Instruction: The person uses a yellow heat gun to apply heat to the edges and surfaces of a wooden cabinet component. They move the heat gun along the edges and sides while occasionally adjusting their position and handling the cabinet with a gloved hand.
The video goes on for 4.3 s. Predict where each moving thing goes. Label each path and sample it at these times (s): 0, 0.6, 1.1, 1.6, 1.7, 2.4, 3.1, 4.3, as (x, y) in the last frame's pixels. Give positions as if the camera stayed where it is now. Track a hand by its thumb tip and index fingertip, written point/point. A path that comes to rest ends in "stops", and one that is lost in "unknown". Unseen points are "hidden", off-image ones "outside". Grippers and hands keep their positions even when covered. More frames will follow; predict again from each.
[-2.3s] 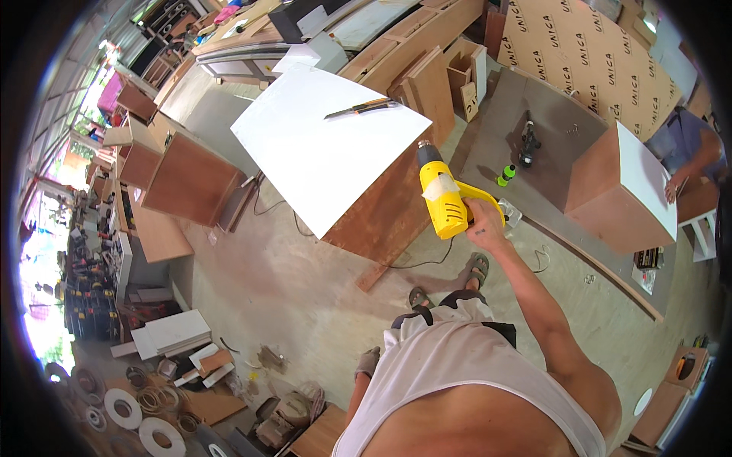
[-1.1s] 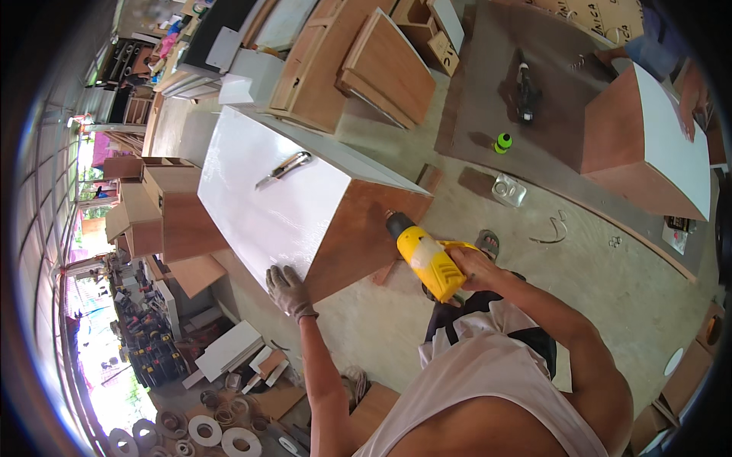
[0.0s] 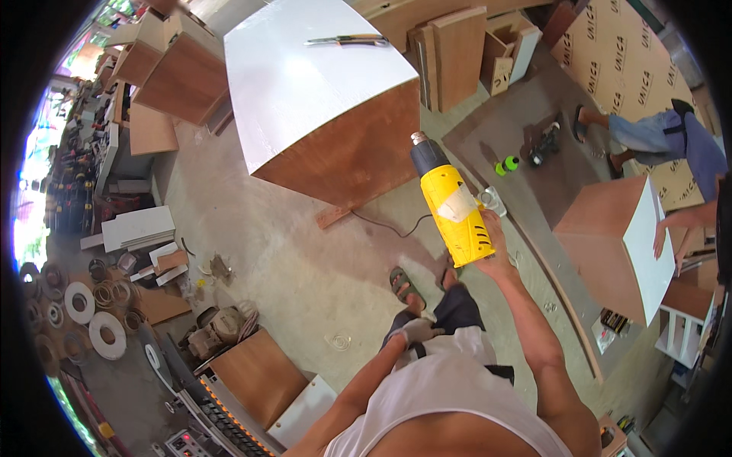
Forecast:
yellow corded heat gun: (454, 209) (441, 213) (484, 155) (454, 156) (434, 156) (392, 194) (364, 222) (411, 180)
left hand: (440, 334)/(436, 326) (435, 283)/(427, 280) (376, 210)/(372, 211) (353, 204)/(347, 202) (346, 212)/(342, 212) (340, 224)/(338, 227) (350, 215)/(357, 206) (408, 172)/(410, 162)
right hand: (462, 243)/(468, 217) (446, 229)/(450, 219) (477, 174)/(488, 160) (443, 171)/(452, 156) (430, 171)/(438, 156) (409, 199)/(404, 190) (386, 220)/(374, 217) (449, 185)/(442, 180)

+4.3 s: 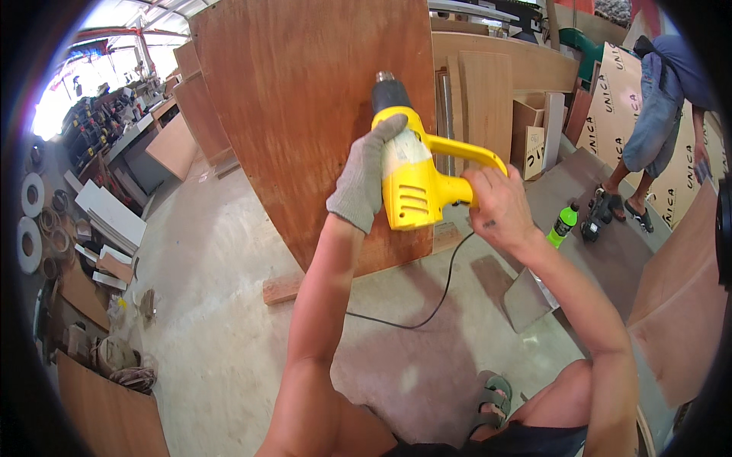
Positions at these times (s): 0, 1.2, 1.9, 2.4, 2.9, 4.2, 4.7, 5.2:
yellow corded heat gun: (409, 167) (418, 43) (411, 105) (450, 126) (467, 90) (449, 156) (335, 187) (362, 107)
left hand: (400, 118)/(409, 130) (490, 110)/(385, 47) (432, 134)/(387, 119) (477, 161)/(442, 136) (499, 137)/(451, 95) (453, 154)/(443, 153) (328, 177)/(335, 177) (354, 99)/(358, 98)
right hand: (479, 199)/(467, 178) (438, 139)/(436, 116) (472, 159)/(463, 133) (508, 172)/(499, 150) (516, 145)/(512, 124) (503, 193)/(494, 171) (413, 201)/(398, 183) (431, 148)/(423, 124)

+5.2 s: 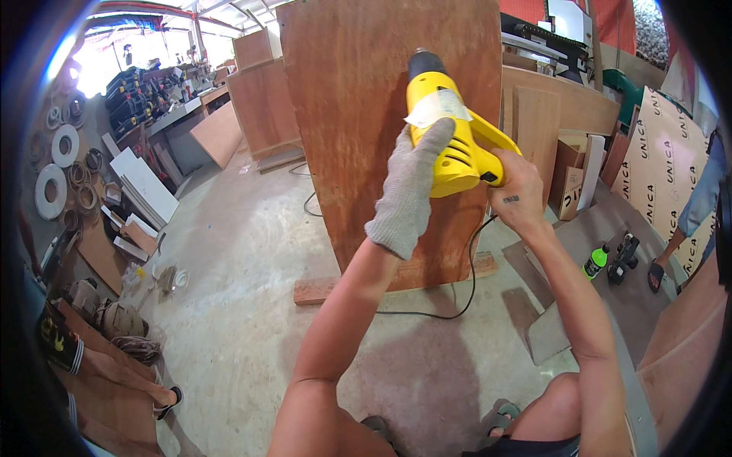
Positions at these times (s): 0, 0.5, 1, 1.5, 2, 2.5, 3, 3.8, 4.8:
yellow corded heat gun: (441, 129) (407, 157) (360, 245) (464, 229) (492, 263) (468, 318) (498, 279) (429, 337) (426, 342)
left hand: (443, 121)/(440, 121) (383, 136)/(402, 148) (328, 209)/(343, 235) (446, 201)/(446, 228) (485, 231)/(481, 260) (474, 295)/(475, 303) (509, 269)/(506, 263) (432, 316)/(433, 321) (372, 330)/(377, 321)
right hand: (494, 178)/(491, 154) (473, 192)/(463, 171) (439, 251)/(424, 237) (524, 258)/(515, 239) (539, 290)/(533, 271) (513, 340)/(507, 326) (536, 308)/(532, 293) (475, 356)/(471, 342) (475, 359)/(470, 348)

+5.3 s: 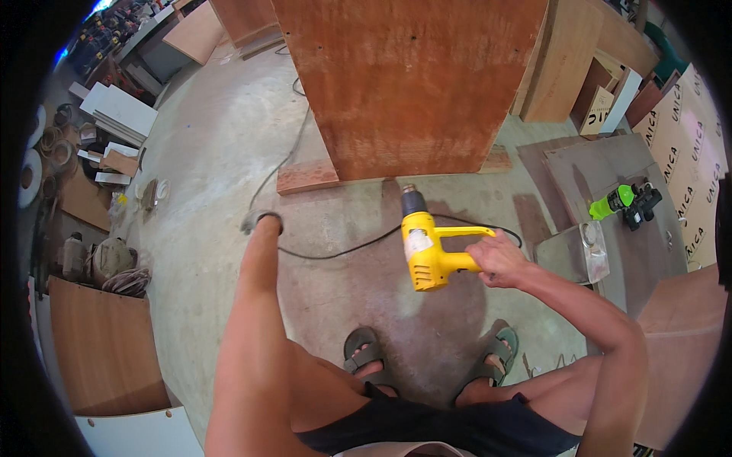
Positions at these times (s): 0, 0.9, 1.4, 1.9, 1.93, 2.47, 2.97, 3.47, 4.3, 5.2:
yellow corded heat gun: (423, 248) (384, 237) (432, 232) (471, 226) (472, 226) (466, 225) (407, 225) (353, 229) (476, 224) (390, 192)
left hand: (279, 229)/(276, 224) (272, 238)/(266, 234) (280, 234)/(274, 233) (288, 228)/(282, 227) (288, 228)/(282, 227) (286, 230)/(281, 228) (273, 240)/(270, 240) (273, 247)/(266, 245) (305, 221)/(297, 218) (301, 218)/(294, 215)
right hand: (482, 271)/(476, 258) (439, 248)/(433, 240) (482, 252)/(478, 244) (513, 252)/(510, 242) (513, 252)/(510, 242) (510, 249)/(507, 239) (459, 241)/(453, 230) (409, 239)/(402, 231) (521, 250)/(518, 240) (458, 222)/(453, 208)

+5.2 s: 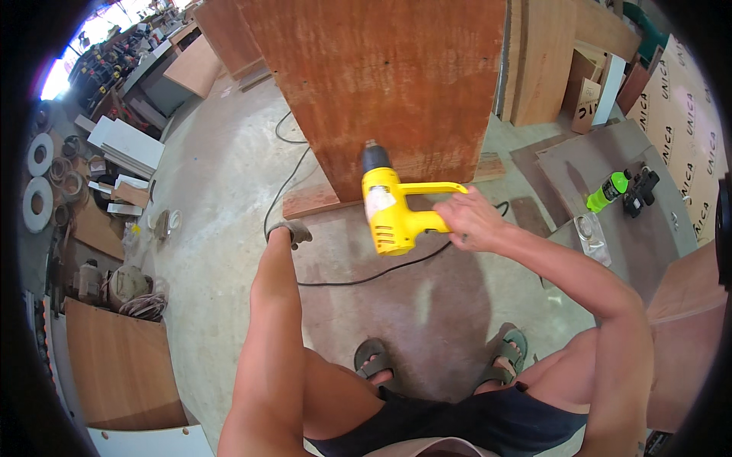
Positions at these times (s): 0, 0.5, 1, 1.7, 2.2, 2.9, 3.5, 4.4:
yellow corded heat gun: (388, 208) (394, 198) (502, 161) (487, 235) (467, 128) (352, 182) outside (362, 98)
left hand: (311, 239)/(304, 236) (308, 240)/(300, 237) (333, 229)/(325, 225) (323, 233)/(315, 229) (329, 233)/(322, 230) (326, 223)/(319, 219) (340, 231)/(334, 227) (345, 225)/(340, 221)
right hand: (455, 230)/(448, 218) (465, 227)/(455, 209) (555, 207)/(548, 181) (545, 242)/(538, 231) (538, 177)/(526, 152) (432, 189)/(416, 174) outside (454, 147)/(435, 112)

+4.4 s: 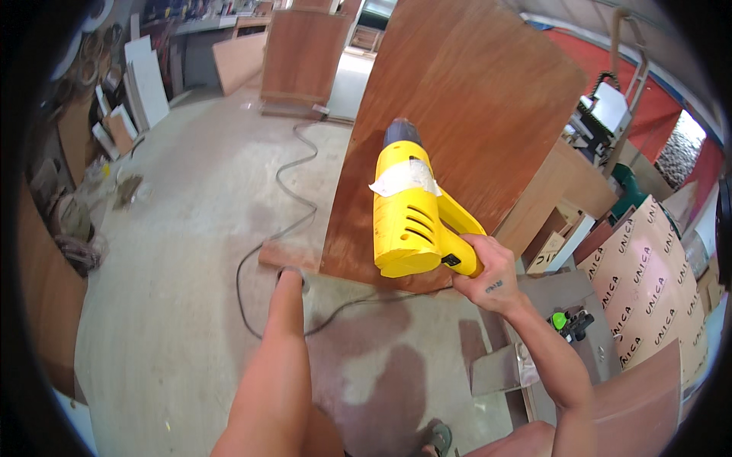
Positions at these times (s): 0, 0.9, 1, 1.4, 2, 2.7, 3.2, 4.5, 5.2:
yellow corded heat gun: (408, 206) (509, 199) (461, 244) (418, 295) (415, 324) (334, 304) (448, 317) (442, 333) (408, 283)
left hand: (306, 294)/(300, 287) (306, 294)/(299, 288) (305, 293)/(298, 286) (295, 288)/(290, 279) (300, 292)/(294, 283) (294, 260)/(281, 259) (294, 294)/(285, 287) stops
right hand: (459, 272)/(458, 242) (501, 273)/(504, 262) (473, 302)/(477, 291) (460, 334)/(462, 317) (462, 345)/(460, 338) (393, 325)/(391, 316) (492, 345)/(491, 330) (482, 350)/(481, 341) (456, 319)/(455, 302)

